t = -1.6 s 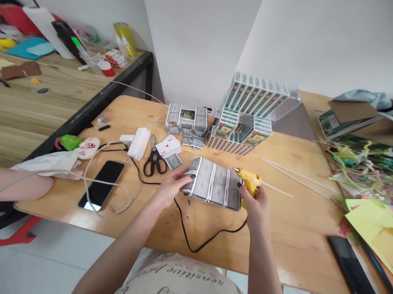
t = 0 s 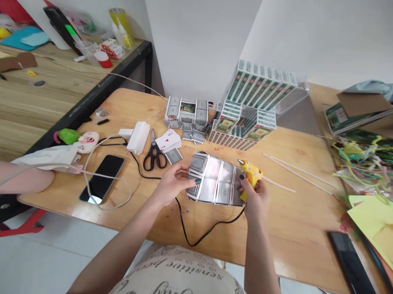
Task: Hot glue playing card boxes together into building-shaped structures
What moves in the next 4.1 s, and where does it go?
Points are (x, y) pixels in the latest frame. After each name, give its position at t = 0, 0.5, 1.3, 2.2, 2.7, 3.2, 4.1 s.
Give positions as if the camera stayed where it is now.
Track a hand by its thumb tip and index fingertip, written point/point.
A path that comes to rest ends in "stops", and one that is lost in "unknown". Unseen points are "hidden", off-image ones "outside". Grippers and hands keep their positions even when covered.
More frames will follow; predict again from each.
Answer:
yellow hot glue gun: (251, 175) (252, 174) (254, 175) (252, 176) (232, 175) (228, 172) (229, 168)
left hand: (199, 182)/(192, 173) (202, 189)/(198, 171) (203, 193)/(196, 166) (197, 186)/(194, 168) (196, 186)/(198, 173) stops
right hand: (242, 178)/(247, 178) (243, 177)/(248, 177) (245, 179)/(251, 177) (243, 182)/(259, 172) (229, 184)/(244, 166) (234, 181)/(242, 160) (241, 180)/(244, 159)

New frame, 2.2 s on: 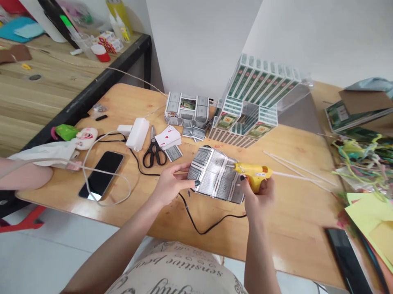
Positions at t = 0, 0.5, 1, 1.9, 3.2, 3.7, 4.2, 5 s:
yellow hot glue gun: (253, 173) (233, 172) (229, 169) (230, 165) (228, 172) (230, 171) (230, 173) (232, 177)
right hand: (244, 179)/(259, 170) (230, 181)/(245, 164) (235, 178)/(243, 157) (242, 177)/(245, 156) (242, 184)/(240, 161) (244, 183)/(243, 160) (244, 185)/(242, 161) (245, 190)/(244, 166)

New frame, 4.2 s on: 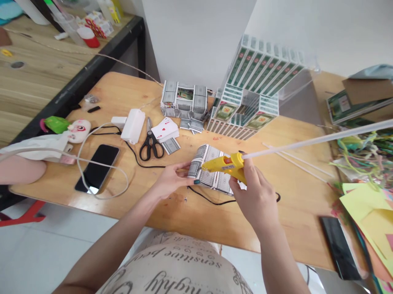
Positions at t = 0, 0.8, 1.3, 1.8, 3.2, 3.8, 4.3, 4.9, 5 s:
grey playing-card box structure: (214, 174) (215, 165) (216, 163) (220, 169) (220, 168) (227, 170) (227, 171) (215, 166) (211, 164)
yellow hot glue gun: (228, 164) (230, 169) (231, 170) (263, 159) (255, 169) stops
left hand: (198, 183)/(196, 163) (198, 180)/(195, 162) (199, 180)/(195, 161) (196, 176)/(193, 157) (194, 170)/(194, 161) (195, 175)/(195, 160) (195, 176)/(194, 160) (188, 173)/(186, 160) (186, 171)/(184, 160)
right hand: (242, 177)/(241, 152) (243, 181)/(243, 157) (242, 182)/(242, 159) (256, 169)/(263, 165) (247, 171)/(243, 172) (252, 171)/(248, 165) (252, 171)/(249, 165) (220, 171)/(238, 158) (216, 168)/(239, 156)

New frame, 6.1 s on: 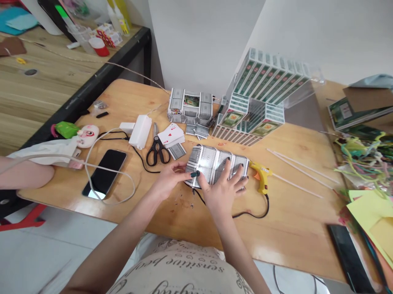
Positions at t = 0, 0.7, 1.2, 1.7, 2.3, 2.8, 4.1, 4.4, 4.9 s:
right hand: (199, 173)/(229, 162) (202, 169)/(233, 161) (203, 169)/(232, 159) (202, 170)/(229, 159) (202, 172)/(229, 159) (202, 171)/(232, 160) (203, 171)/(235, 152) stops

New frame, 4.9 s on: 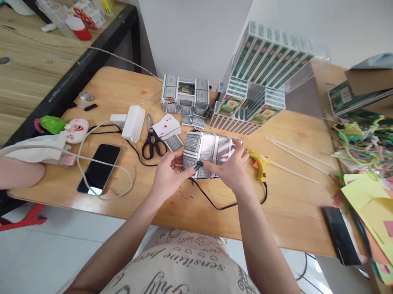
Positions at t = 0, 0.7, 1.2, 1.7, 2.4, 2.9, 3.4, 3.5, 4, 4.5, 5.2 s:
left hand: (196, 167)/(187, 155) (189, 164)/(185, 155) (188, 164)/(185, 156) (192, 163)/(184, 156) stops
right hand: (202, 163)/(232, 143) (225, 163)/(229, 157) (217, 163)/(230, 155) (199, 167)/(229, 150) (197, 167)/(216, 150) (196, 169)/(215, 150) stops

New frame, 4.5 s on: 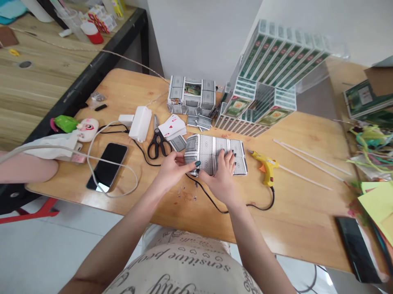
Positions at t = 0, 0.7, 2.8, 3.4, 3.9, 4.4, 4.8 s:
grey playing-card box structure: (216, 156) (216, 156) (226, 148) (226, 148) (226, 148) (225, 153) (223, 155)
yellow hot glue gun: (268, 166) (268, 166) (268, 166) (268, 166) (268, 166) (263, 163) (261, 159)
left hand: (198, 164)/(188, 158) (196, 164)/(188, 159) (189, 152)/(189, 150) (202, 159)/(196, 162) (182, 143)/(184, 149) (203, 146)/(201, 132) (204, 144)/(203, 134)
right hand: (200, 170)/(221, 151) (201, 172)/(221, 152) (244, 212)/(232, 212) (211, 160)/(209, 162) (262, 168)/(265, 171) (256, 165)/(268, 169) (254, 165)/(251, 165)

